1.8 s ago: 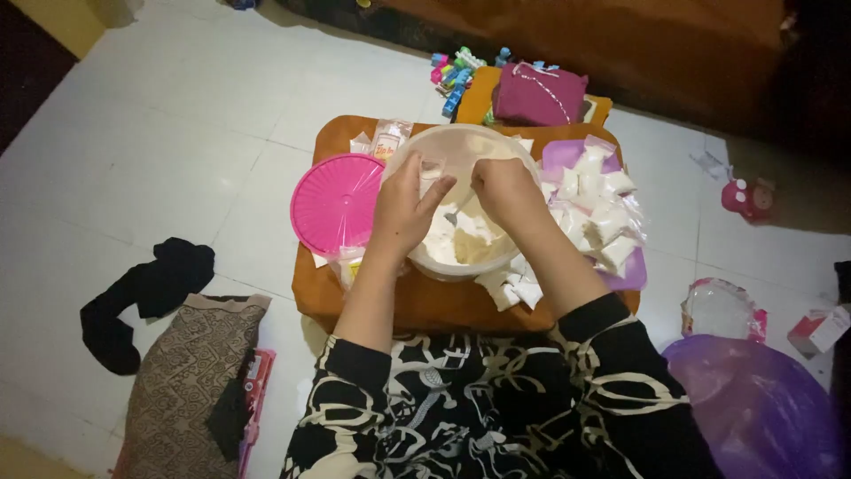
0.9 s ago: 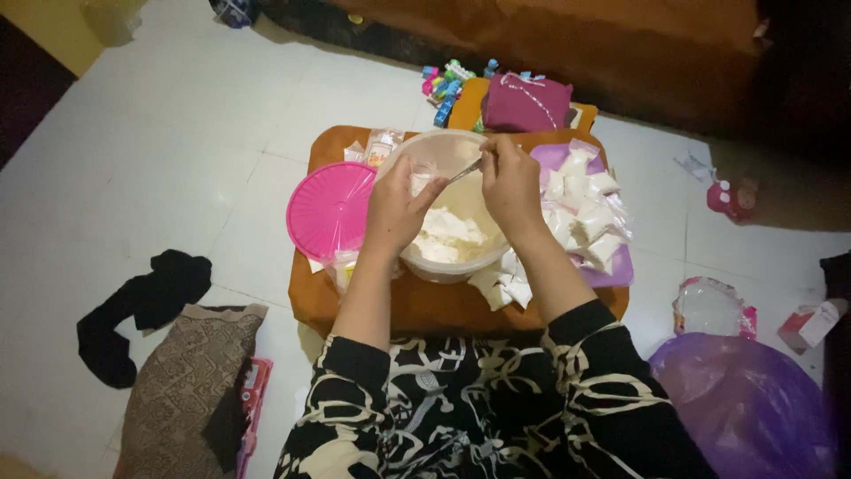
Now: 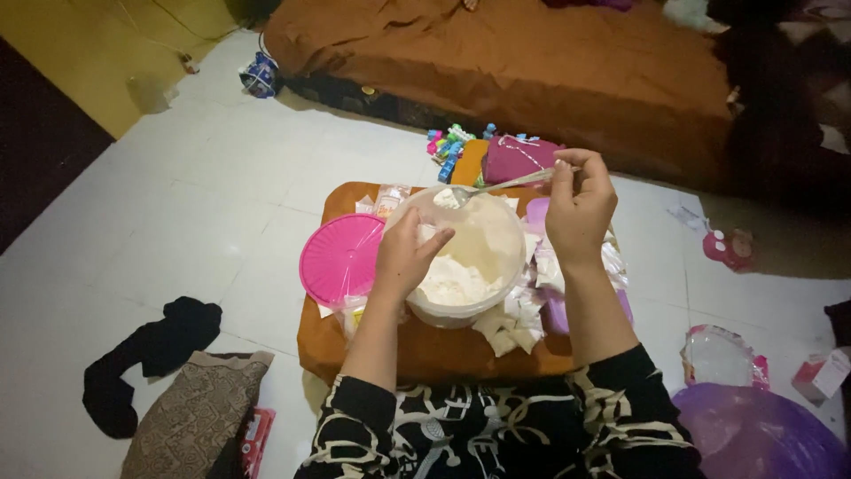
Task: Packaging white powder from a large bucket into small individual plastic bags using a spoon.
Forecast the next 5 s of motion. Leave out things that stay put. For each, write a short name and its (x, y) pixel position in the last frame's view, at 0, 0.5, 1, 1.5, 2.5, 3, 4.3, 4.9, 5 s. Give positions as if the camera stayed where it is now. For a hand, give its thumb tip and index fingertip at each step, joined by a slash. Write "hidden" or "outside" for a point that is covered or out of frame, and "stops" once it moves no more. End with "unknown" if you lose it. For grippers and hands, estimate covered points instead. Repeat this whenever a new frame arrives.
metal spoon: (495, 186) (458, 225) (498, 194) (451, 255) (478, 209) (508, 194) (489, 203) (457, 234) (453, 240)
left hand: (455, 230)/(427, 231) (457, 230)/(428, 234) (442, 219)/(437, 210) (446, 225)/(435, 219) (454, 224)/(431, 221) (460, 237)/(433, 232) stops
right hand: (564, 164)/(556, 156) (475, 220)/(462, 222) (552, 181)/(541, 180) (467, 236)/(462, 232) (523, 198)/(516, 190) (570, 183)/(568, 173) (541, 213)/(523, 218) (467, 227)/(468, 220) (465, 233)/(465, 223)

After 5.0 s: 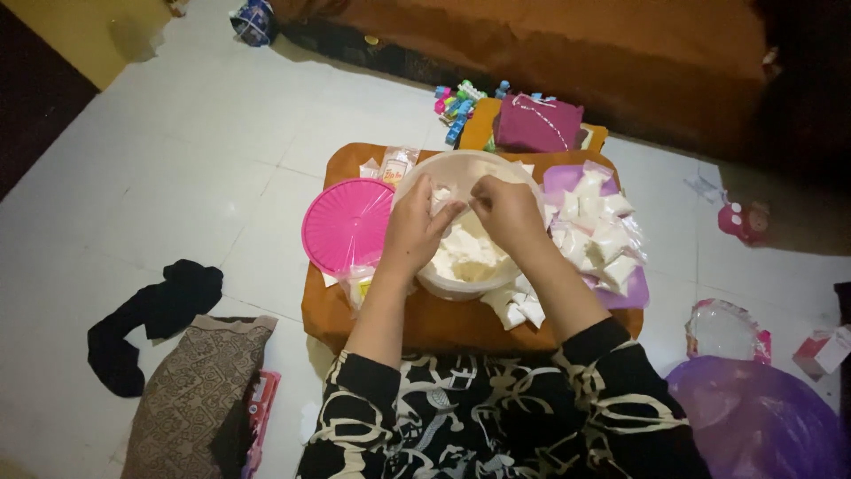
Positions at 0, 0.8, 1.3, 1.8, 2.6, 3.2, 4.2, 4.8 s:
metal spoon: (463, 213) (474, 192) (523, 160) (477, 205) (510, 196) (470, 249) (482, 201) (535, 164)
right hand: (476, 206)/(476, 194) (494, 187)/(488, 182) (592, 158)/(580, 147) (515, 200)/(498, 204) (545, 190)/(533, 186) (483, 232)/(481, 233) (516, 188)/(505, 181) (611, 158)/(599, 141)

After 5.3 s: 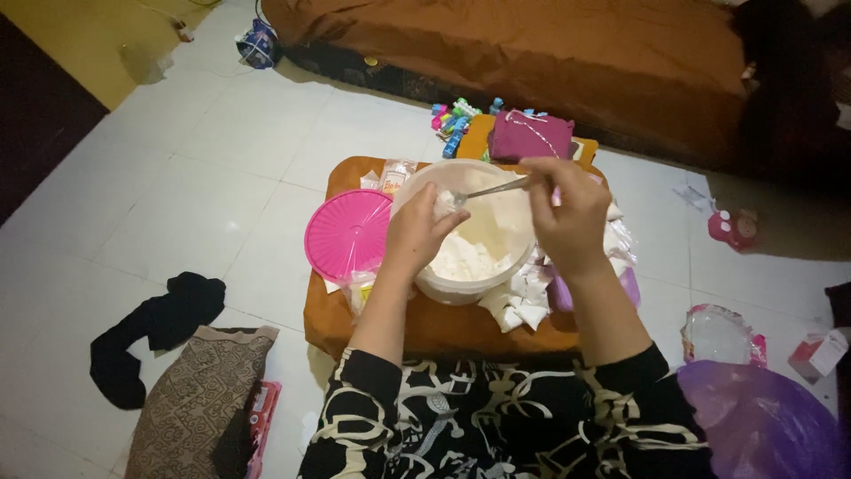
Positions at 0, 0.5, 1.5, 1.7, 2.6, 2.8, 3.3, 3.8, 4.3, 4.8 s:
metal spoon: (492, 189) (469, 202) (479, 237) (484, 241) hidden hidden hidden hidden hidden hidden
small plastic bag of white powder: (444, 205) (439, 206) (441, 201) (441, 199) (437, 198) (446, 201) (467, 207) (462, 213) stops
left hand: (468, 213)/(440, 211) (467, 211)/(441, 206) (463, 207)/(438, 205) (465, 206)/(437, 203) (460, 206)/(433, 194) (461, 209)/(436, 193) (461, 205)/(450, 205) (454, 197)/(453, 202) stops
right hand: (535, 171)/(520, 164) (500, 199)/(483, 207) (482, 217)/(498, 229) (502, 219)/(501, 236) (486, 197)/(481, 188) (459, 210)/(466, 198) (482, 198)/(482, 195) (480, 198)/(479, 197) (474, 202)/(473, 201) (475, 206)/(475, 204)

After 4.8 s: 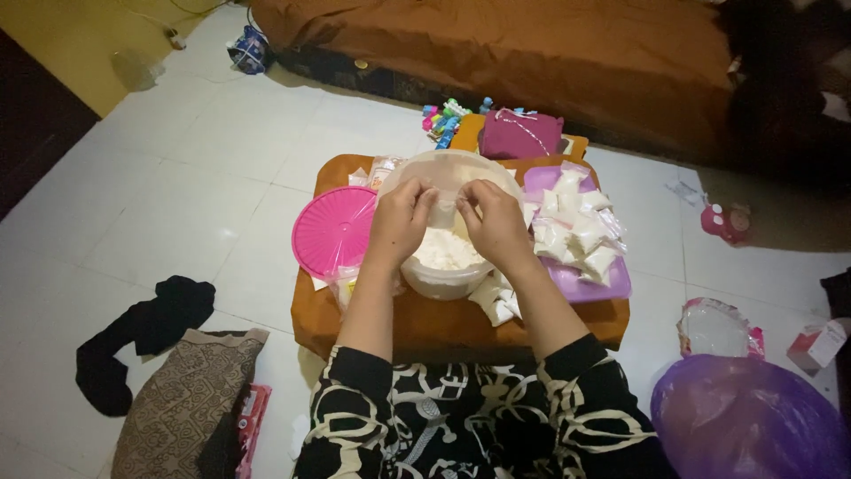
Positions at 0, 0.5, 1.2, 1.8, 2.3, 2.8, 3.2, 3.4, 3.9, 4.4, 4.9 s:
left hand: (437, 192)/(435, 199) (440, 197)/(438, 202) (439, 205)/(441, 189) (441, 211)/(429, 194) (436, 204)/(419, 190) (435, 199)/(414, 190) (436, 202)/(416, 187) (446, 209)/(427, 187) (447, 208)/(429, 189) (442, 203)/(421, 191) (442, 203)/(411, 195)

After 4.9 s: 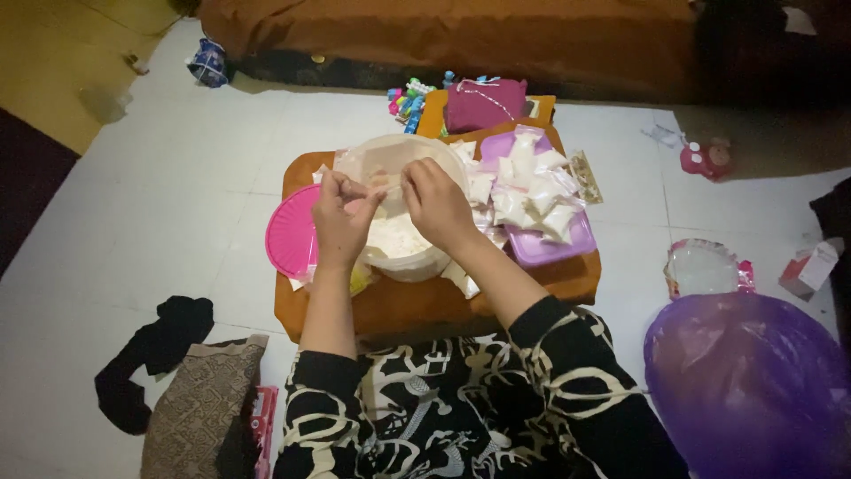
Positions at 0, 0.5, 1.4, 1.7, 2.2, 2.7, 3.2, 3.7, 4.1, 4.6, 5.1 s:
small plastic bag of white powder: (391, 197) (511, 169) hidden hidden hidden hidden hidden hidden hidden hidden hidden
pack of plastic bags with yellow label: (356, 278) (356, 278) (356, 278) (356, 278) (344, 284) (336, 284) (346, 304) (355, 300) (341, 289) (341, 285) (315, 285)
small empty clear plastic bag: hidden hidden hidden hidden hidden hidden hidden (352, 273) (382, 209) (407, 201) (424, 180)
left hand: (384, 193)/(351, 190) (405, 237)/(391, 245) (409, 252)/(399, 262) (405, 260)/(400, 263) (316, 289)/(294, 269) (307, 294)/(307, 289) (318, 297)/(323, 296) (325, 296)/(331, 295) (307, 288)/(311, 288) (316, 290)/(296, 280) (401, 212)/(385, 190)
right hand: (404, 183)/(405, 182) (534, 151)/(534, 149) (427, 216)/(423, 207) (400, 235)/(402, 238) (401, 234)/(404, 237) (398, 230)/(396, 225) (342, 289)/(338, 285) (359, 251)/(359, 253) (405, 187)/(403, 191) (430, 179)/(430, 184) (453, 170)/(447, 171)

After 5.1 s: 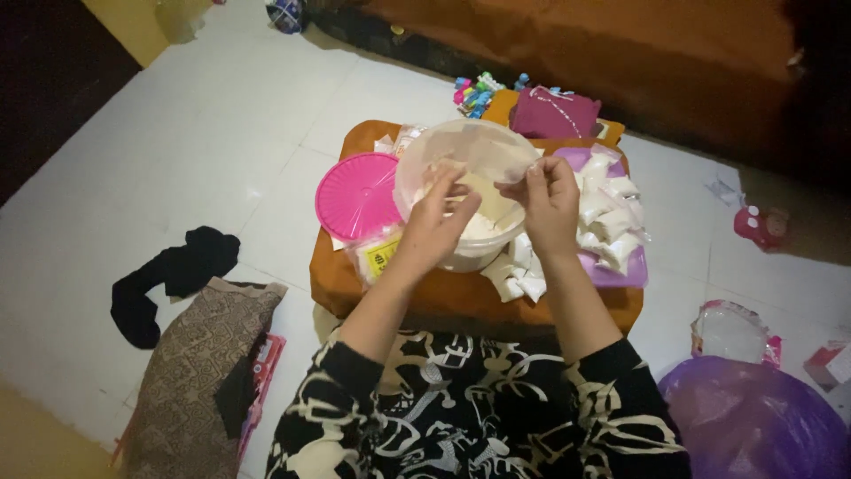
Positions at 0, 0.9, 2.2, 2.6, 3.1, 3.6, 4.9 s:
small empty clear plastic bag: (505, 170) (468, 176) (478, 165) (477, 165) (478, 166) (476, 173) (475, 181)
left hand: (477, 197)/(463, 171) (460, 166)/(466, 161) (456, 164)/(466, 149) (460, 166)/(468, 152) (464, 167)/(463, 144) (481, 173)/(487, 150) (470, 175)/(480, 154)
right hand: (539, 168)/(532, 167) (478, 171)/(473, 161) (501, 165)/(505, 135) (494, 170)/(499, 139) (497, 168)/(499, 147) (483, 178)/(492, 160) (484, 181)/(495, 149)

